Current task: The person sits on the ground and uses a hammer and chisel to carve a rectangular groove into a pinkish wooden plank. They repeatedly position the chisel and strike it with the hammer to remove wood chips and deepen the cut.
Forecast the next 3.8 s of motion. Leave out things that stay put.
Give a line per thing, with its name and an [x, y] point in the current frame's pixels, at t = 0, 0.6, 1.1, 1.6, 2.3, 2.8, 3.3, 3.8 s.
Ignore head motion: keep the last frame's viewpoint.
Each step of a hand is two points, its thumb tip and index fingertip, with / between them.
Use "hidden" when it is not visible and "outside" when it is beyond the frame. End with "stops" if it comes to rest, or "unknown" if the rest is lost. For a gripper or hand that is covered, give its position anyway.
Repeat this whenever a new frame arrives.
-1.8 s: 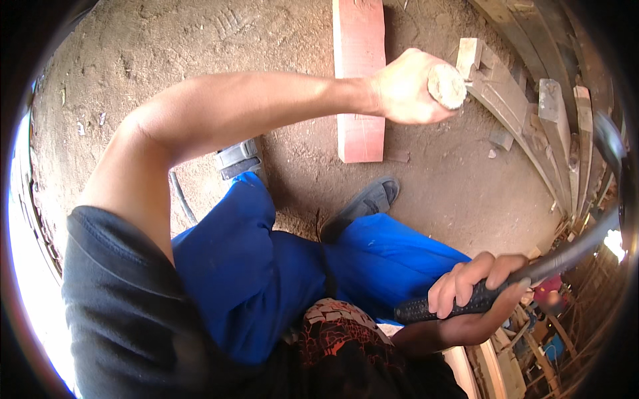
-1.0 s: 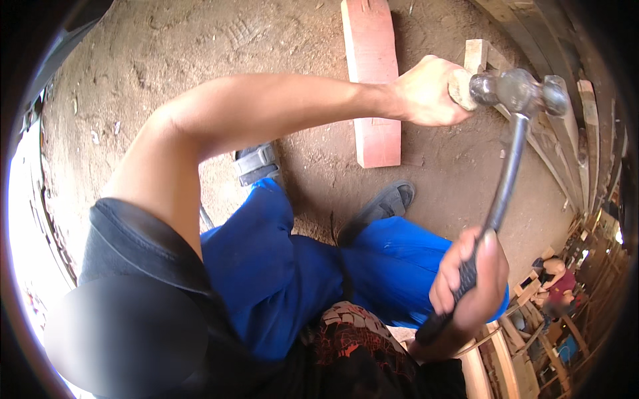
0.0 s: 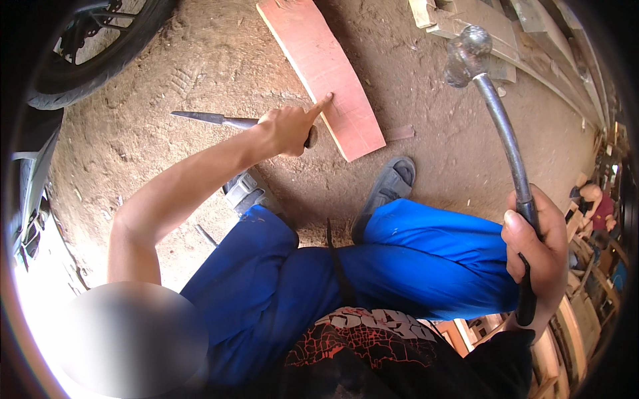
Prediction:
ball-peen hammer with black grip: [514, 160] [505, 158] [512, 155] [506, 154] [505, 155] [504, 156] [519, 155] [524, 186]
chisel with mushroomed wooden handle: [248, 124] [316, 46] [364, 38] [372, 41] [365, 40] [365, 46] [372, 61] [388, 61]
left hand: [295, 136]/[326, 98] [363, 16]/[346, 37] [416, 62]/[387, 55] [424, 64]/[392, 56] [415, 64]/[389, 58] [413, 65]/[387, 56] [403, 86]/[403, 62] [405, 85]/[405, 67]
right hand: [511, 213]/[512, 220] [509, 215]/[513, 227] [515, 206]/[516, 217] [514, 208]/[514, 218] [510, 206]/[512, 217] [510, 208]/[511, 218] [534, 196]/[518, 210] [506, 262]/[464, 259]

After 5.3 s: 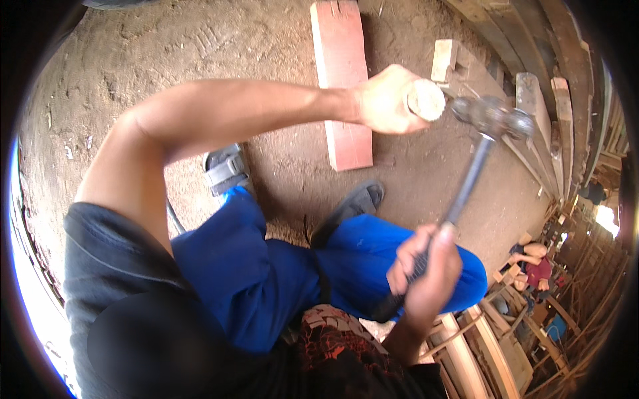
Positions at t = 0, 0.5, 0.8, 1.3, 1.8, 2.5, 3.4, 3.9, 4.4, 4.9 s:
ball-peen hammer with black grip: [464, 192] [536, 276] [524, 247] [502, 230] [432, 205] [429, 198] [421, 199] [422, 197] [414, 199] [409, 200]
chisel with mushroomed wooden handle: [423, 101] [434, 112] [434, 108] [426, 61] [362, 87] [290, 114] [306, 50] [239, 62] [218, 82] [387, 36]
pinkish wooden plank: [342, 80] [342, 80] [342, 80] [342, 80] [342, 80] [342, 80] [352, 87] [337, 75] [327, 83] [356, 91]
left hand: [428, 127]/[427, 113] [435, 130]/[432, 118] [432, 131]/[429, 119] [441, 81]/[438, 71] [412, 103]/[414, 92] [322, 156]/[350, 130] [333, 81]/[372, 75] [314, 96]/[312, 52] [304, 102]/[298, 64] outside/[408, 1]
right hand: [456, 233]/[421, 250] [491, 286]/[448, 266] [492, 264]/[449, 263] [477, 254]/[459, 266] [418, 221]/[411, 232] [412, 225]/[410, 235] [405, 233]/[405, 244] [404, 238]/[402, 247] [401, 229]/[403, 241] [397, 234]/[400, 242]

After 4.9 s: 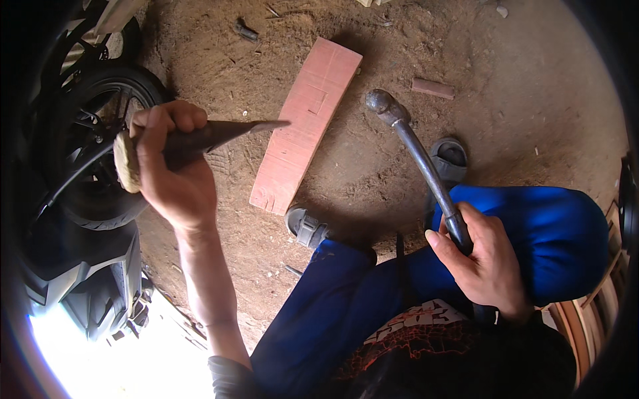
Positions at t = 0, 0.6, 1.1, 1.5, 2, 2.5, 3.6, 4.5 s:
ball-peen hammer with black grip: [432, 180] [428, 176] [423, 176] [422, 177] [368, 197] [296, 292] [282, 288] [290, 285]
chisel with mushroomed wooden handle: [200, 140] [257, 149] [268, 143] [277, 142] [248, 177] [281, 151] [285, 145] [283, 154]
left hand: [150, 112]/[163, 119] [228, 141]/[229, 148] [245, 137]/[241, 143] [265, 139]/[257, 144] [276, 141]/[271, 145] [287, 139]/[277, 142] [286, 131]/[279, 137] [282, 143]/[273, 149]
right hand: [434, 235]/[450, 238] [431, 233]/[446, 229] [427, 233]/[443, 225] [426, 232]/[442, 224] [407, 269]/[415, 267] [355, 345]/[379, 325] [331, 331]/[356, 317] [342, 320]/[361, 303]

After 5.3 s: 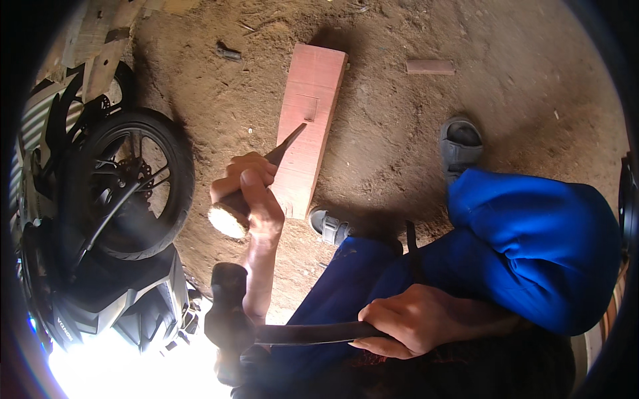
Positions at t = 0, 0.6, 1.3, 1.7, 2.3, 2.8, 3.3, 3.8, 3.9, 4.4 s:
ball-peen hammer with black grip: [305, 334] [302, 319] [304, 311] [303, 303] [292, 302] [272, 307] [271, 355] [276, 318] [271, 338] [274, 345]
left hand: [248, 169]/[250, 177] [255, 165]/[255, 175] [249, 157]/[250, 167] [255, 161]/[250, 163] [270, 161]/[260, 162] [268, 156]/[259, 162] [277, 161]/[265, 167] [271, 163]/[262, 166] [272, 161]/[264, 166] [271, 165]/[262, 171]
right hand: [360, 346]/[370, 323] [357, 337]/[369, 315] [356, 333]/[369, 310] [355, 329]/[368, 307] [343, 338]/[357, 321] [328, 346]/[344, 328] [331, 347]/[350, 330] [330, 346]/[347, 332] [332, 342]/[350, 327] [335, 337]/[356, 322]

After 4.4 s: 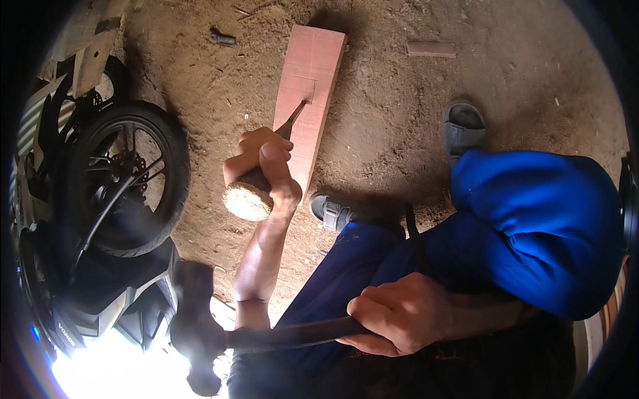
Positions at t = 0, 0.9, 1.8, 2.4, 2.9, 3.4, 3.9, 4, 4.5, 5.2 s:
ball-peen hammer with black grip: [282, 338] [313, 286] [339, 253] [345, 248] [348, 244] [350, 238] [355, 231] [354, 232] [366, 227] [377, 223]
chisel with mushroomed wooden handle: [272, 150] [244, 136] [295, 160] [296, 116] [288, 100] [281, 90] [279, 89] [271, 88] [204, 136] [223, 152]
left hand: [274, 144]/[264, 151] [206, 130]/[211, 143] [332, 143]/[299, 99] [311, 117]/[297, 103] [303, 100]/[287, 89] [306, 93]/[284, 80] [304, 90]/[281, 78] [294, 84]/[276, 79] [178, 112]/[190, 123] [249, 117]/[240, 127]
right hand: [346, 326]/[367, 309] [358, 318]/[373, 304] [379, 299]/[389, 287] [382, 297]/[393, 283] [383, 293]/[396, 281] [382, 289]/[399, 277] [383, 281]/[401, 274] [382, 282]/[401, 274] [389, 278]/[405, 269] [397, 271]/[414, 266]

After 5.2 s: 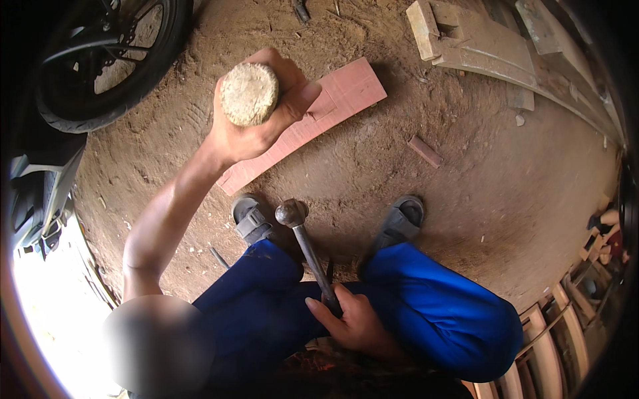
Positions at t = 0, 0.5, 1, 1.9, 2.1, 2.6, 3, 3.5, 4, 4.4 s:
ball-peen hammer with black grip: [310, 254] [313, 261] [313, 262] [486, 239] [424, 217] [451, 206] [457, 203] [455, 200] [452, 198] [504, 229]
chisel with mushroomed wooden handle: [256, 97] [260, 87] [265, 89] [331, 56] [351, 49] [381, 38] [390, 32] stops
left hand: [314, 94]/[291, 92] [313, 83]/[293, 84] [314, 83]/[297, 83] [357, 80]/[351, 58] [366, 75]/[363, 53] [379, 65]/[383, 48] [382, 63]/[390, 50] [382, 62]/[389, 46] stops
right hand: [312, 306]/[326, 308] [311, 304]/[326, 302] [312, 304]/[325, 301] [461, 311]/[405, 306] [429, 290]/[381, 289] [469, 267]/[413, 277] [473, 256]/[420, 267] [473, 255]/[418, 267] [471, 252]/[417, 265] [527, 290]/[456, 299]

